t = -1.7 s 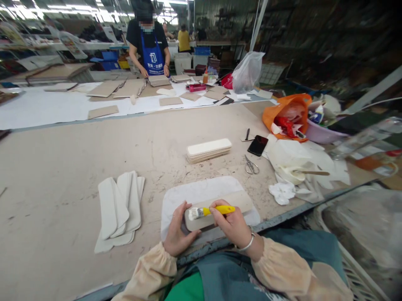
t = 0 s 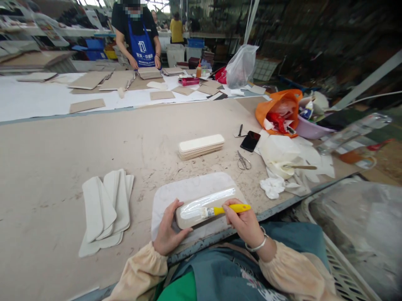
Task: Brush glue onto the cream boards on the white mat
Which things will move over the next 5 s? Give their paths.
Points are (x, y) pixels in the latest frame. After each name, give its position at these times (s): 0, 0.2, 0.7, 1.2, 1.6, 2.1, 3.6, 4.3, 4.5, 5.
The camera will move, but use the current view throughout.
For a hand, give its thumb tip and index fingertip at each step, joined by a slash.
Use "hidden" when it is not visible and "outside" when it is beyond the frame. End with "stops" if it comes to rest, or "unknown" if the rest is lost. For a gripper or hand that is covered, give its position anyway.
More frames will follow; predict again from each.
yellow-handled glue brush: (226, 210) (242, 205) (220, 212) (207, 216) (215, 220) (251, 206) (218, 219) (246, 213) (255, 213) (222, 223)
right hand: (225, 207)/(225, 210) (242, 202)/(241, 204) (220, 211)/(217, 210) (208, 216)/(206, 216) (217, 220)/(214, 220) (251, 205)/(250, 205) (215, 226)/(213, 228) (245, 219)/(243, 220) (254, 217)/(253, 219) (220, 234)/(215, 231)

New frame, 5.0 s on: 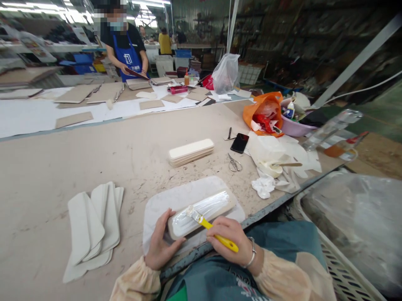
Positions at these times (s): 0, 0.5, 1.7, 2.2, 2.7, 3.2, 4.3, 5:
yellow-handled glue brush: (212, 229) (210, 230) (240, 231) (254, 220) (259, 223) (261, 227) (263, 230) (262, 230)
left hand: (181, 238)/(168, 211) (181, 237)/(169, 211) (181, 235)/(169, 211) (183, 242)/(170, 215) (180, 237)/(171, 214) (178, 234)/(173, 212) (169, 220)/(168, 206) (169, 231)/(164, 218)
right hand: (211, 241)/(205, 238) (211, 242)/(205, 239) (239, 240)/(234, 238) (256, 235)/(254, 229) (258, 231)/(255, 230) (260, 234)/(257, 232) (261, 238)/(258, 235) (260, 238)/(258, 235)

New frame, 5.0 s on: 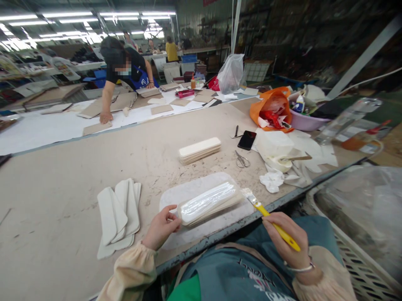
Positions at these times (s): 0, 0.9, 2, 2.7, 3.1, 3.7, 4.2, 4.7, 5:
yellow-handled glue brush: (269, 218) (273, 220) (241, 216) (224, 211) (206, 207) (210, 204) (249, 192) (221, 206) (205, 213)
cream rounded board: (209, 201) (207, 199) (192, 185) stops
left hand: (182, 218)/(177, 208) (179, 214)/(179, 211) (170, 196)/(168, 194) (171, 206)/(166, 197) (188, 225)/(177, 198) stops
right hand: (267, 225)/(265, 222) (271, 227)/(269, 225) (244, 225)/(239, 222) (225, 214)/(223, 211) (207, 208)/(206, 207) (212, 204)/(211, 205) (248, 192)/(247, 192) (221, 206)/(220, 206) (207, 213)/(205, 214)

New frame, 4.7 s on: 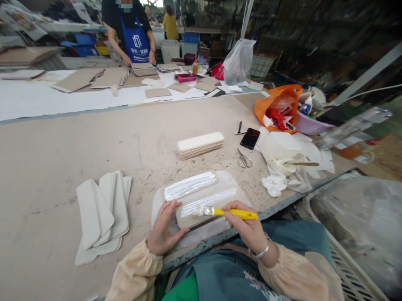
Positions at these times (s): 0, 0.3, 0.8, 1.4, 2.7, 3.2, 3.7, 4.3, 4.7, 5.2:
yellow-handled glue brush: (227, 213) (209, 219) (247, 207) (265, 200) hidden (292, 215) (274, 214) (219, 208) (206, 209) (244, 196)
cream rounded board: (210, 206) (210, 206) (210, 206) (210, 206) (194, 183) (157, 175) (162, 175) stops
left hand: (186, 227)/(176, 201) (186, 228)/(176, 202) (185, 225)/(179, 202) (185, 226)/(180, 204) (171, 192)/(163, 171) (134, 183)/(126, 172) unknown
right hand: (228, 213)/(225, 212) (210, 220)/(208, 220) (246, 209)/(243, 209) (266, 200)/(263, 201) unknown

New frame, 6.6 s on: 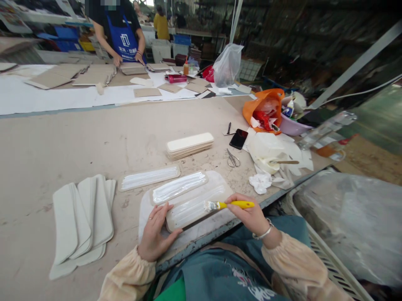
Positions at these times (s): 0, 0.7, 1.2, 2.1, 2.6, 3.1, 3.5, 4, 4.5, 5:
yellow-handled glue brush: (229, 205) (253, 193) (246, 185) (167, 187) (182, 177) (175, 181) (197, 176) (184, 177) (211, 170) (203, 175)
left hand: (179, 228)/(169, 204) (179, 228)/(169, 204) (166, 222)/(156, 201) (145, 208)/(152, 200) stops
right hand: (229, 205)/(227, 207) (252, 193)/(249, 194) (243, 185)/(241, 184) (167, 186)/(166, 186) (181, 177)/(180, 177) (174, 181)/(175, 181) (196, 174)/(197, 174) (182, 176)/(184, 176) (210, 169)/(211, 169) (201, 176)/(200, 176)

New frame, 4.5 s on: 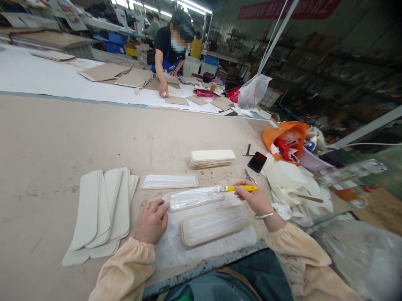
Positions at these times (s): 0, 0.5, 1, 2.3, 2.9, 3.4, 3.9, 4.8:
yellow-handled glue brush: (236, 188) (227, 192) (217, 192) (209, 188) (188, 198) (224, 189) (204, 191) (279, 216)
left hand: (163, 212)/(169, 205) (163, 211)/(170, 205) (163, 212)/(169, 205) (162, 212)/(169, 205) (162, 212)/(169, 206) (163, 212)/(169, 205) (162, 211)/(169, 206) (94, 219)/(79, 222)
right hand: (235, 188)/(235, 187) (225, 193)/(223, 192) (215, 193)/(213, 193) (209, 186)/(210, 186) (190, 196)/(189, 196) (224, 188)/(223, 188) (205, 189)/(204, 190) (292, 225)/(290, 223)

